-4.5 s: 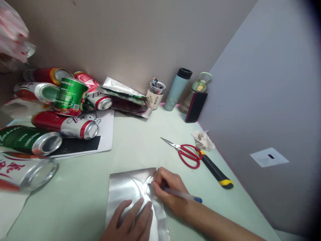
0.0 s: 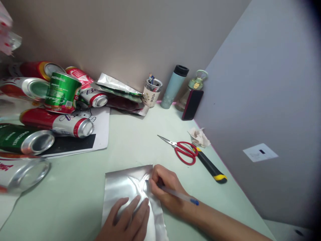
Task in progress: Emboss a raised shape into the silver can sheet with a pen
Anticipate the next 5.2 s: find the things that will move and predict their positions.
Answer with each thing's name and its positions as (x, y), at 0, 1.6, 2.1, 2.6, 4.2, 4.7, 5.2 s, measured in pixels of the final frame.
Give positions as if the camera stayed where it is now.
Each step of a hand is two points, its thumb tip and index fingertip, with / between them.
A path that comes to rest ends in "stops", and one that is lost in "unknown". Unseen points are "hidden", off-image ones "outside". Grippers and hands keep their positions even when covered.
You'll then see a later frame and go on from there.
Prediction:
right hand: (153, 181)/(160, 187) (151, 182)/(149, 175) (151, 182)/(148, 175) (152, 181)/(147, 175) (156, 176)/(153, 173) (152, 184)/(151, 176) (149, 190)/(146, 182)

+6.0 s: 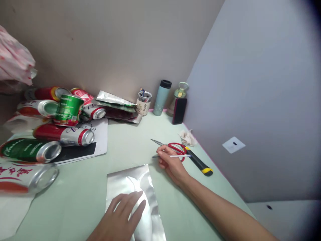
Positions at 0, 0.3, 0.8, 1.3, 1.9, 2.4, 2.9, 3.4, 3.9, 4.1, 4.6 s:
clear pen with blue end: (172, 156) (171, 157) (165, 156) (153, 147) (161, 147) (165, 144) (167, 146) (160, 202) (149, 238) (144, 239) (136, 238)
silver can sheet: (134, 208) (135, 221) (130, 236) stops
left hand: (145, 232)/(146, 202) (122, 205)/(122, 190) (101, 167)/(95, 169) (102, 168)/(99, 162) (98, 170)/(93, 170) (97, 170)/(91, 171) (97, 170)/(87, 176) (97, 171)/(93, 170) (91, 168)/(81, 180) (76, 196)/(78, 185) (84, 227)/(96, 220)
right hand: (157, 152)/(159, 153) (157, 154)/(158, 154) (154, 150)/(152, 157) (141, 144)/(140, 141) (147, 141)/(145, 140) (152, 137)/(149, 134) (158, 134)/(154, 132) (133, 195)/(130, 184) (121, 223)/(116, 222) (115, 226)/(107, 225) (102, 228)/(98, 229)

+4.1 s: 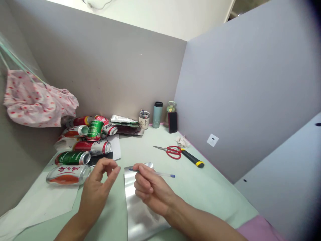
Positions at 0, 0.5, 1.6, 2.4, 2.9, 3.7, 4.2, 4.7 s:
clear pen with blue end: (152, 173) (149, 177) (145, 181) (146, 181) (145, 181) (145, 178) (146, 175) (147, 174)
left hand: (117, 167)/(115, 165) (125, 173)/(130, 172) (118, 173)/(120, 177) (122, 175)/(122, 176) (122, 173)/(123, 175) (124, 174)/(125, 174) (125, 174)/(128, 172) (126, 175)/(127, 171)
right hand: (139, 166)/(135, 170) (134, 169)/(131, 175) (132, 176)/(117, 175) (132, 176)/(116, 179) (132, 176)/(117, 180) (133, 172)/(122, 180) (134, 171)/(125, 179) (134, 170)/(124, 178)

